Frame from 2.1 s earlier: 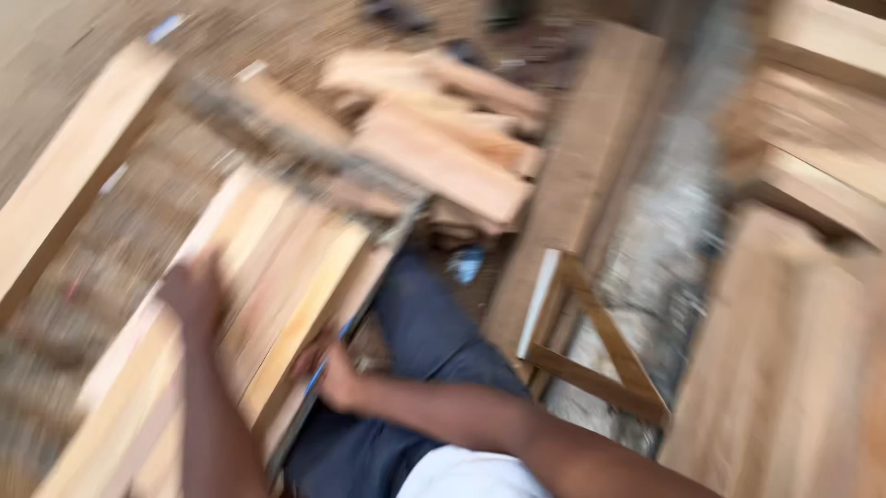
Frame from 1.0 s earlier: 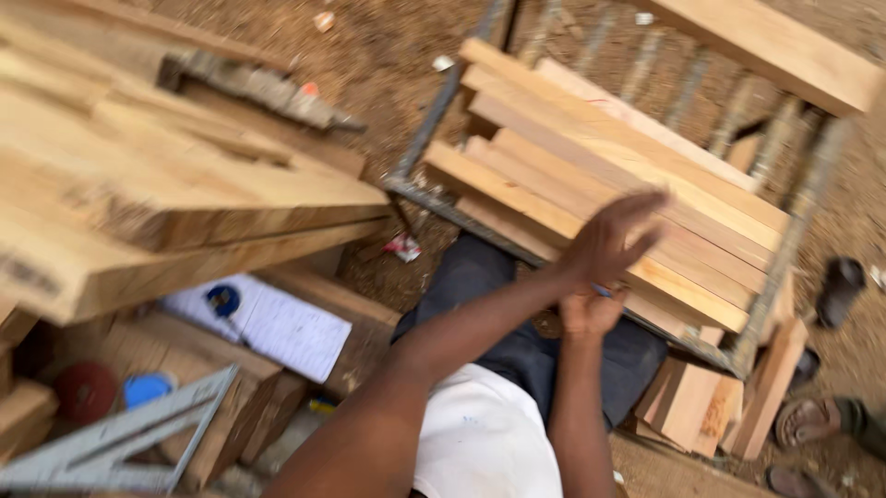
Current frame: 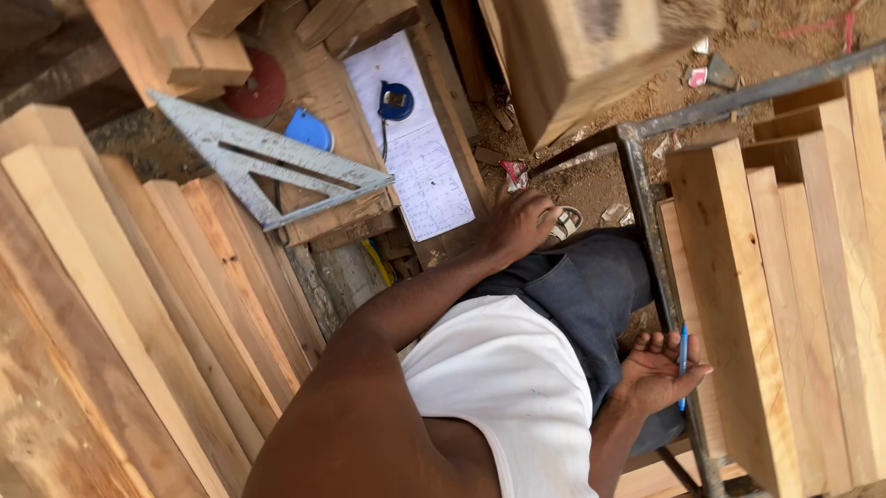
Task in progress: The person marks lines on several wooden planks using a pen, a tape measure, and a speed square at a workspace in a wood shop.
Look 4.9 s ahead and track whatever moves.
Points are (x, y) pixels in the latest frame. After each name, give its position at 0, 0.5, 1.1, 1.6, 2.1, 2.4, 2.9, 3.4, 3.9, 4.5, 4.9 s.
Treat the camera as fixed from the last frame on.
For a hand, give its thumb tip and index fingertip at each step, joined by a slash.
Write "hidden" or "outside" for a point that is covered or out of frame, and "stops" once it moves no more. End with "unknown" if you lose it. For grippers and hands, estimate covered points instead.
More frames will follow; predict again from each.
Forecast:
blue ballpoint pen: (682, 365) (690, 342) (692, 346) (696, 352) (696, 351) (766, 411) (823, 353) (815, 348) (824, 348) (819, 349) (844, 344)
left hand: (559, 208)/(547, 213) (493, 173)/(479, 201) (501, 165)/(480, 190) (513, 173)/(497, 178) (637, 212)/(615, 215) (879, 265)/(860, 244) (847, 285)/outside stops
right hand: (711, 373)/(692, 338) (717, 344)/(694, 318) (720, 348)/(696, 321) (723, 350)/(702, 327) (697, 333)/(701, 324) (748, 378)/(751, 374) (796, 321)/(800, 323) (786, 313)/(792, 318) (794, 312)/(798, 318) (788, 317)/(797, 321) (816, 310)/(822, 313)

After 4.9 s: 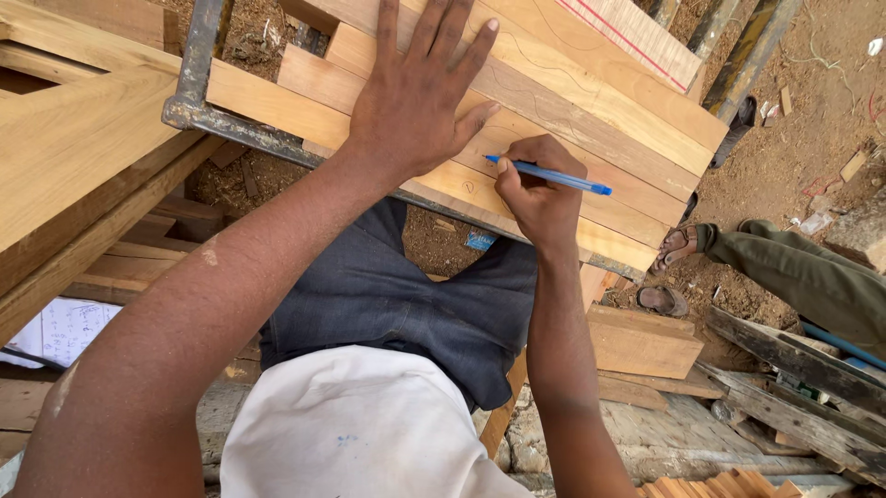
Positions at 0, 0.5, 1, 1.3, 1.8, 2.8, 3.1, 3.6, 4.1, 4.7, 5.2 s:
blue ballpoint pen: (551, 174) (548, 171) (546, 173) (561, 167) (555, 144) (555, 140) (558, 138) (585, 120) (572, 112) stops
right hand: (502, 162)/(509, 160) (501, 156)/(507, 156) (497, 158)/(506, 158) (511, 152)/(517, 152) (510, 125)/(517, 124) (510, 124)/(516, 123) (510, 120)/(517, 119) (537, 100)/(545, 101) (528, 93)/(535, 94) stops

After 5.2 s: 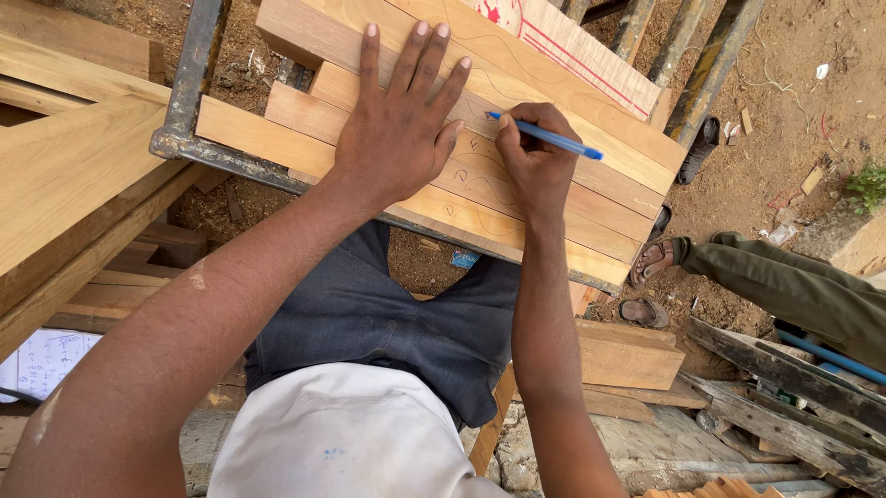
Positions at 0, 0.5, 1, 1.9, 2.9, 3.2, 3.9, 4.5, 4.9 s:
blue ballpoint pen: (547, 136) (566, 114) (560, 105) (562, 109) (577, 78) (574, 75) (578, 72) (612, 73) (638, 194)
left hand: (463, 126)/(465, 58) (461, 127)/(463, 63) (462, 126)/(463, 61) (459, 128)/(462, 62) (462, 130)/(465, 64) (460, 129)/(463, 65) (461, 129)/(464, 64) (457, 134)/(460, 68) (472, 140)/(487, 87)
right hand: (503, 118)/(510, 118) (520, 98)/(527, 100) (516, 90)/(521, 91) (519, 92)/(523, 94) (533, 61)/(536, 63) (530, 58)/(535, 63) (537, 54)/(540, 57) (578, 47)/(580, 47) (635, 186)/(624, 160)

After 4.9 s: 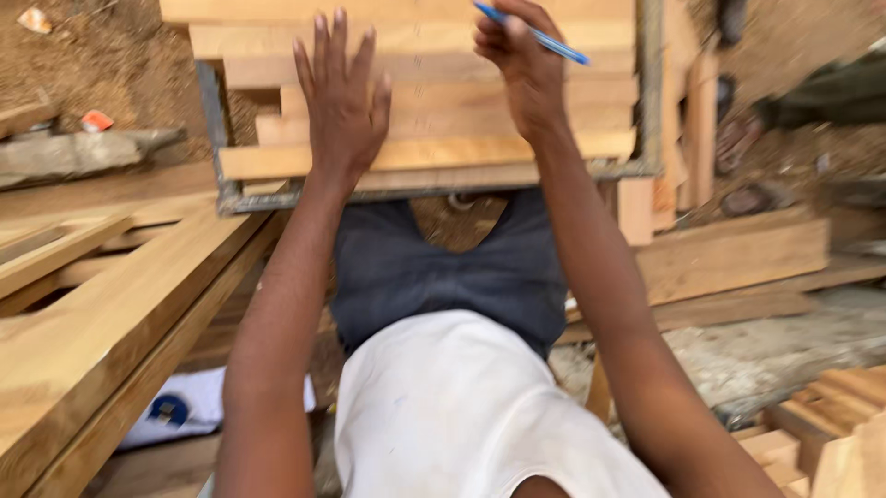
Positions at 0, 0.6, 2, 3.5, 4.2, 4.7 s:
blue ballpoint pen: (532, 33) (635, 214) (540, 239) (605, 196) (556, 303) (641, 348)
left hand: (382, 75)/(366, 27) (416, 240)/(402, 238) (469, 249)/(467, 235) (288, 237)/(280, 247) (414, 229)/(412, 216) (414, 218)/(413, 210)
right hand: (521, 27)/(504, 13) (630, 205)/(621, 185) (534, 240)/(522, 228) (611, 191)/(596, 178) (558, 293)/(564, 287) (642, 332)/(644, 325)

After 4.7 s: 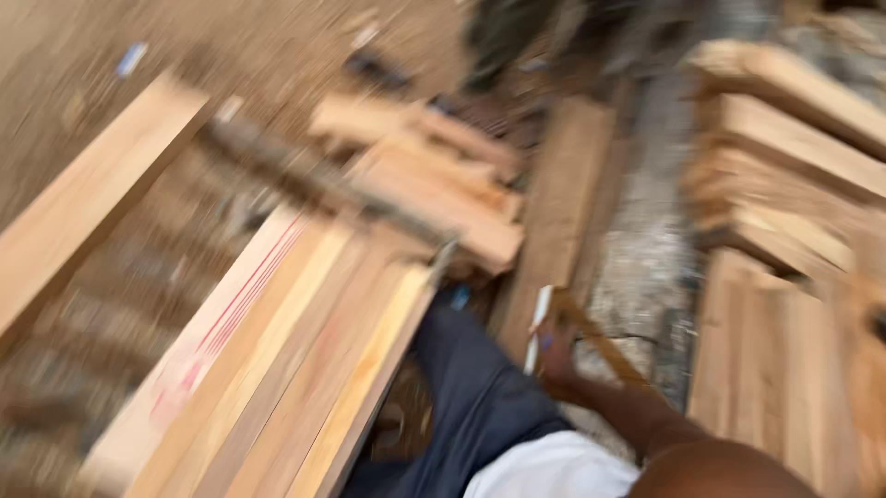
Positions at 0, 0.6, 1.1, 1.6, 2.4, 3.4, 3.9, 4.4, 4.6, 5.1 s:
blue ballpoint pen: (543, 340) (451, 243) (418, 262) (421, 314) (427, 412) (389, 459) (388, 483) (390, 491) stops
left hand: (319, 457)/(314, 449) outside/(332, 493) (338, 457)/(327, 449) outside outside outside outside outside outside outside
right hand: (530, 332)/(528, 323) (434, 246)/(433, 231) (378, 297)/(373, 282) (366, 413)/(358, 396) (394, 425)/(386, 404) (395, 473)/(389, 463) outside/(388, 485) outside/(390, 497) outside/(386, 493) outside

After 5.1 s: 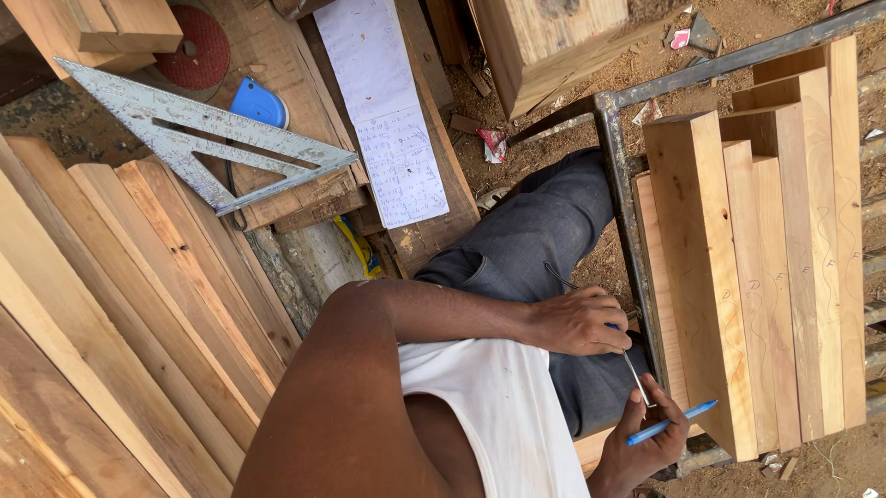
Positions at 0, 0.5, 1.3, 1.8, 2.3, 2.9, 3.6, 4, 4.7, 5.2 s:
blue ballpoint pen: (671, 422) (674, 438) outside outside outside outside outside (859, 402) (862, 404) (861, 419)
dark blue tape measure: (612, 329) (622, 336) (673, 367) (789, 383) (813, 344) (848, 177) (842, 171) (848, 168) (842, 174) (849, 172)
left hand: (614, 357)/(623, 349) (619, 361)/(631, 355) (689, 390)/(699, 383) (805, 417)/(803, 404) (830, 382)/(827, 372) (863, 217)/(860, 209) (856, 208)/(858, 203) stops
right hand: (638, 391)/(655, 393) (640, 402)/(656, 404) outside outside outside outside outside (865, 389)/(855, 383) (865, 389)/(853, 382) (871, 405)/(864, 397)

